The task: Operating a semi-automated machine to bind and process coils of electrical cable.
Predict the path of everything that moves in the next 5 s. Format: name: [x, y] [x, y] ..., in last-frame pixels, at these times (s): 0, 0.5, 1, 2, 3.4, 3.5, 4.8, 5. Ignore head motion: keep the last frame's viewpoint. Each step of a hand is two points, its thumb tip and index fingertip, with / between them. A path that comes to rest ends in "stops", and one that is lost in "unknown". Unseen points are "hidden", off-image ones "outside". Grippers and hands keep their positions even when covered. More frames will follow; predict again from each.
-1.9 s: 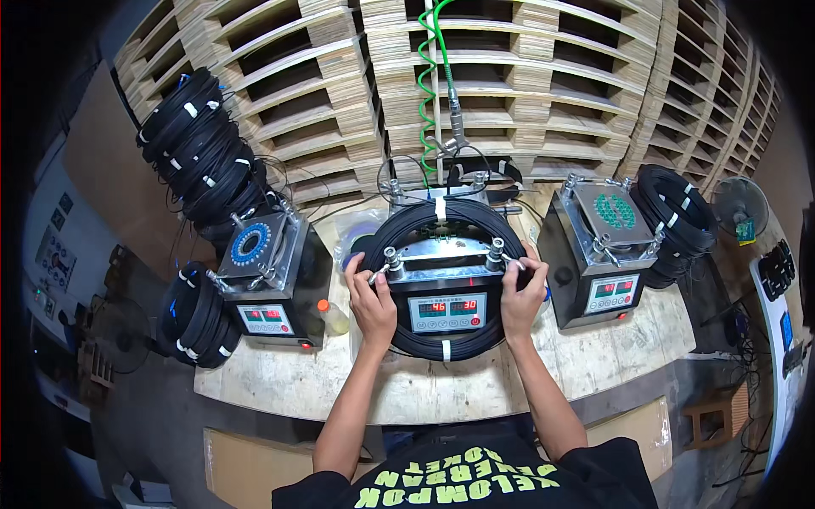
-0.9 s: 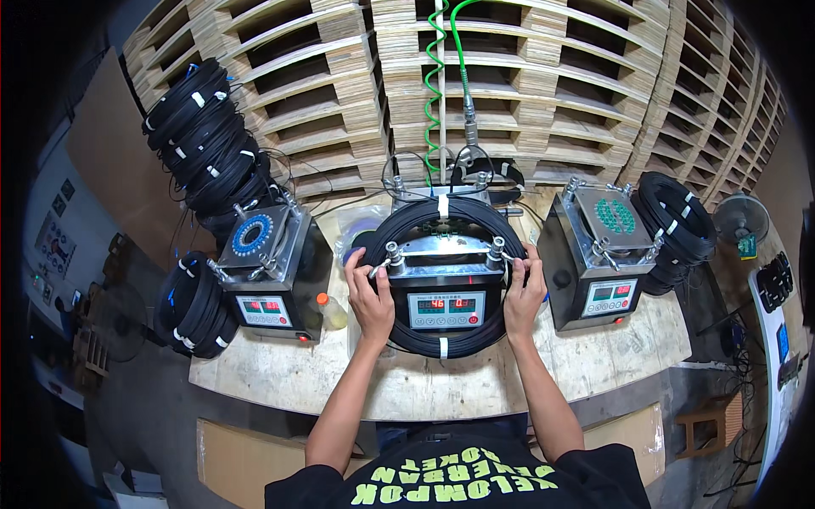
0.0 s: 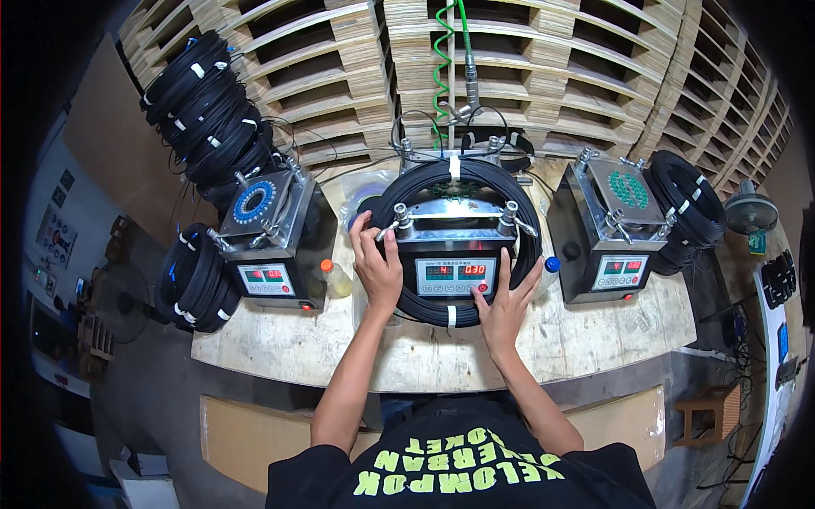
left hand: [389, 232]/[379, 233] [391, 231]/[380, 232] [369, 222]/[370, 216] [365, 153]/[372, 161] [409, 153]/[408, 153] [409, 151]/[408, 153] [403, 151]/[398, 160] [402, 147]/[397, 154]
right hand: [478, 289]/[504, 249] [480, 286]/[505, 250] [551, 226]/[554, 210] [534, 160]/[526, 164] [497, 157]/[491, 164] stops

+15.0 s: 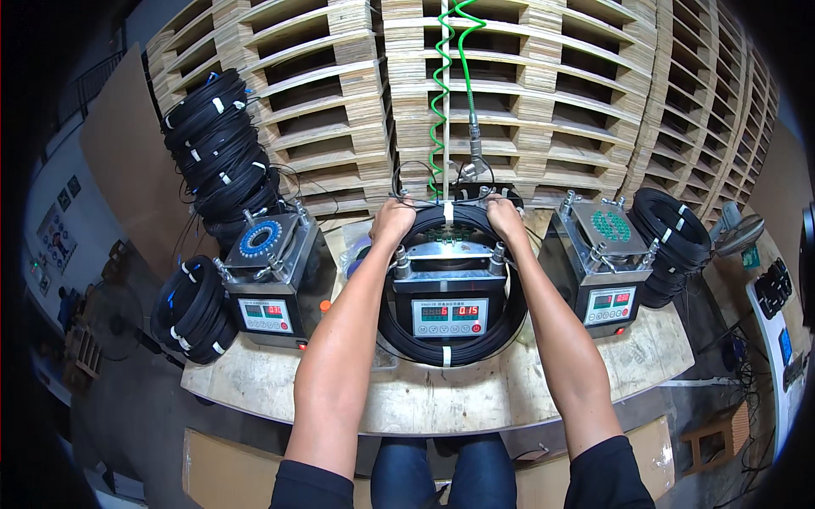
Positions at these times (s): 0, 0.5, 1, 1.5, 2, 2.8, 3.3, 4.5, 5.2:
left hand: [401, 197]/[395, 206] [399, 196]/[393, 205] [401, 198]/[397, 203] [398, 201]/[392, 206] [403, 202]/[397, 205] [403, 202]/[395, 204] [401, 202]/[396, 203] [397, 204]/[394, 202] [397, 201]/[380, 192]

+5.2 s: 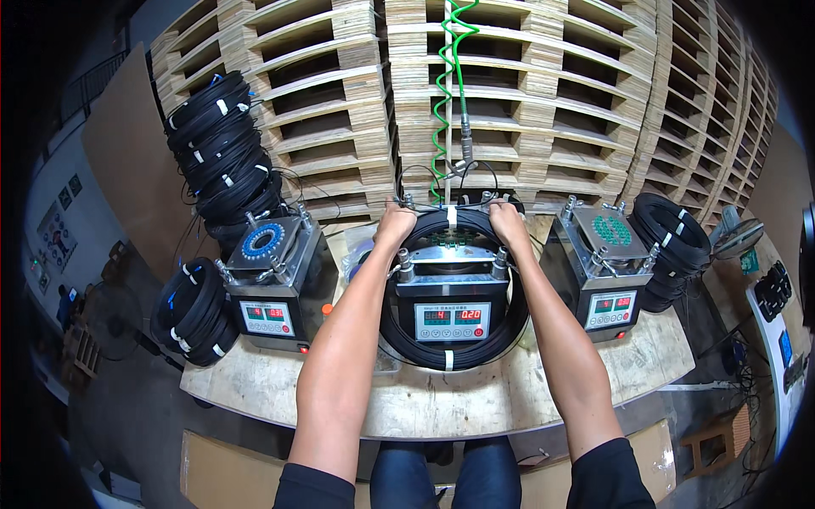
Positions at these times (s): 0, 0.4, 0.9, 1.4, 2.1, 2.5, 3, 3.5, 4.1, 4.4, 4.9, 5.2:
left hand: [412, 205]/[395, 196] [418, 206]/[407, 200] [415, 206]/[410, 206] [416, 206]/[406, 208] [415, 209]/[412, 213] stops

